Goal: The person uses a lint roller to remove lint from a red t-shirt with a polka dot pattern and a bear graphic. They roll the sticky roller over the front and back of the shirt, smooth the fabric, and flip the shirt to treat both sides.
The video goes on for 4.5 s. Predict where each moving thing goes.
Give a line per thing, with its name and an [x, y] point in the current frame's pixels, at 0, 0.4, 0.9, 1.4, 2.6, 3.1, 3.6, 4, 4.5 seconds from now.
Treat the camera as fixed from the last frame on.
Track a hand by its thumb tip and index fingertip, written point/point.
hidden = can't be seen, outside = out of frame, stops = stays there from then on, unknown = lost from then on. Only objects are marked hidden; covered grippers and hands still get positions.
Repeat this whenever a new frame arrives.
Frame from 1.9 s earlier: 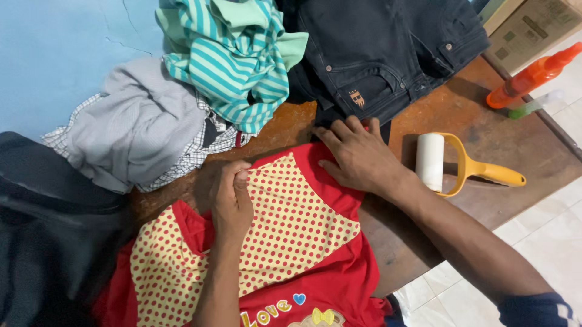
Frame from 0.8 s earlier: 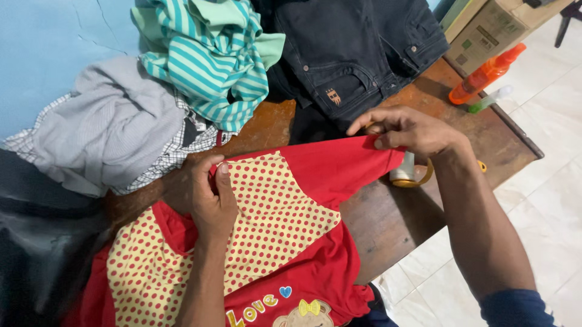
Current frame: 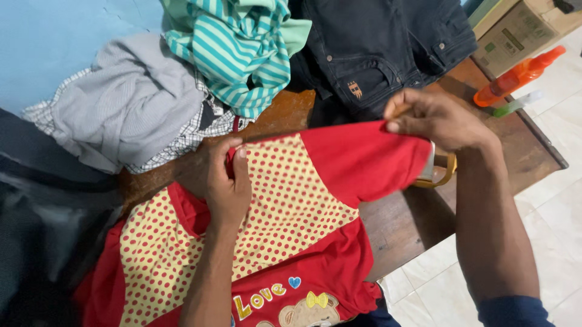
lint roller with yellow handle: [449, 165] [449, 165] [449, 165] [449, 165] [356, 146] [335, 144] [353, 141] [359, 145] [393, 136]
left hand: [242, 152]/[237, 141] [240, 152]/[236, 137] [250, 154]/[247, 140] [312, 196]/[290, 153] [299, 195]/[283, 156] stops
right hand: [391, 126]/[388, 122] [370, 148]/[370, 135] [366, 194]/[361, 179] [401, 200]/[394, 181] [352, 148]/[348, 134] [340, 144]/[335, 135] [351, 141]/[347, 129] [354, 144]/[347, 133] [394, 141]/[384, 125]

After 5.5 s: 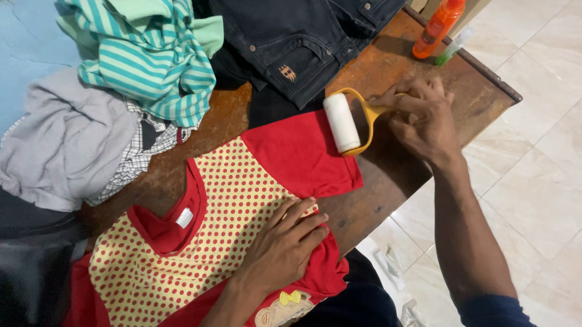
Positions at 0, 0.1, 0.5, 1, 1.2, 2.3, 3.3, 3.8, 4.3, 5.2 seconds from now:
lint roller with yellow handle: [366, 115] [354, 128] [357, 143] [360, 145] [348, 157] [350, 149] [355, 146] [374, 134] [364, 128] [316, 133]
left hand: [311, 244]/[324, 230] [310, 244]/[319, 231] [302, 243]/[306, 237] [298, 251]/[304, 242] [293, 251]/[303, 242] [300, 251]/[304, 242] [276, 224]/[277, 205] [292, 218]/[285, 186] [299, 224]/[299, 199] [278, 215]/[279, 203]
right hand: [393, 117]/[375, 106] [382, 132]/[363, 122] [384, 141]/[364, 135] [391, 136]/[367, 131] [377, 143]/[355, 143] [367, 142]/[350, 136] [368, 148]/[353, 135] [387, 136]/[372, 121] [382, 127]/[373, 116] [330, 139]/[316, 121]

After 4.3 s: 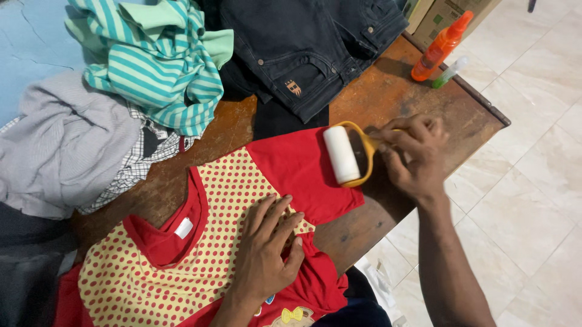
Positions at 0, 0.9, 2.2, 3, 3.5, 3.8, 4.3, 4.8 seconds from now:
lint roller with yellow handle: [367, 148] [323, 148] [272, 155] [235, 177] [235, 175] [240, 171] [227, 173] [230, 172]
left hand: [298, 240]/[299, 213] [278, 229]/[279, 216] [193, 235]/[180, 226] [184, 237]/[177, 229] [183, 238]/[178, 230] [183, 233]/[175, 213] [197, 236]/[189, 214] [191, 239]/[171, 214]
right hand: [385, 149]/[376, 137] [334, 157]/[321, 139] [273, 158]/[262, 143] [245, 177]/[234, 161] [239, 180]/[228, 164] [241, 176]/[233, 159] [233, 178]/[225, 160] [239, 177]/[228, 160]

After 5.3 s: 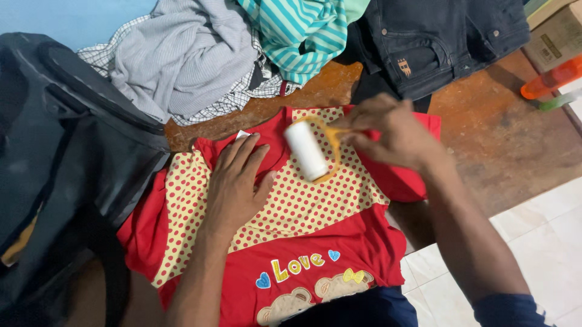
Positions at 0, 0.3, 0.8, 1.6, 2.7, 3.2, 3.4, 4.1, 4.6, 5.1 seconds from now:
lint roller with yellow handle: [330, 141] [368, 129] [377, 161] [345, 169] [354, 173] [370, 181] [402, 161] [350, 177] [331, 182] [322, 185]
left hand: [272, 174]/[263, 146] [272, 173]/[264, 145] [270, 173]/[262, 145] [268, 172]/[260, 143] [298, 222]/[282, 177] [296, 221]/[281, 177] [296, 221]/[282, 177] [295, 220]/[278, 177] [266, 221]/[269, 173] [264, 221]/[265, 174]
right hand: [349, 143]/[342, 127] [378, 135]/[369, 116] [392, 164]/[381, 144] [386, 216]/[379, 205] [383, 182]/[366, 164] [400, 178]/[374, 168] [427, 158]/[405, 147] [375, 175]/[354, 166] [360, 181]/[336, 169] [341, 191]/[329, 179]

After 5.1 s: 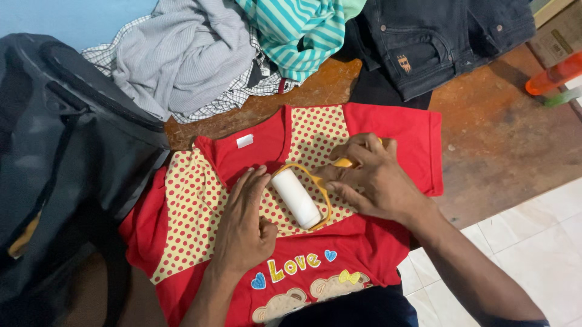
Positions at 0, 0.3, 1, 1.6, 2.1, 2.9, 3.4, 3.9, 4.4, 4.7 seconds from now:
lint roller with yellow handle: [319, 184] [365, 145] [328, 125] [345, 121] [482, 101] [496, 113] stops
left hand: [263, 220]/[263, 173] [266, 214]/[269, 180] [270, 211]/[271, 181] [280, 210]/[272, 172] [304, 193]/[300, 159] [421, 122]/[424, 102] [412, 101]/[421, 80] [321, 124]/[331, 130] [297, 114]/[309, 114] [353, 105]/[335, 109]
right hand: [339, 190]/[327, 178] [376, 150]/[370, 136] [341, 130]/[339, 115] [354, 125]/[351, 106] [486, 109]/[498, 101] [419, 196]/[432, 189] [437, 186]/[457, 179] [371, 210]/[369, 198] [381, 206]/[378, 192] [391, 206]/[393, 180]

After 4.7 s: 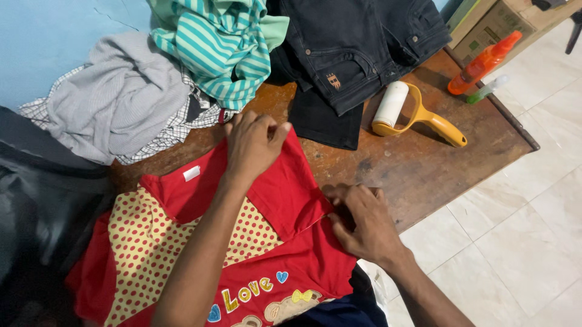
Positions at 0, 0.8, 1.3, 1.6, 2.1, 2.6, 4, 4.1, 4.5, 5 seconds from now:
left hand: [287, 127]/[272, 132] [291, 137]/[298, 120] [297, 131]/[293, 123] [303, 127]/[296, 121] [315, 112]/[314, 105] [257, 128]/[249, 109] [168, 318]/[138, 280] [168, 325]/[134, 288] [162, 280]/[155, 254] [175, 229]/[124, 196]
right hand: [335, 219]/[332, 194] [329, 201]/[340, 194] [336, 198]/[337, 185] [332, 195]/[337, 177] [339, 183]/[329, 175] [341, 188]/[329, 174] [217, 201]/[213, 158] [216, 199]/[213, 157] [218, 206]/[209, 163] [227, 209]/[223, 167]

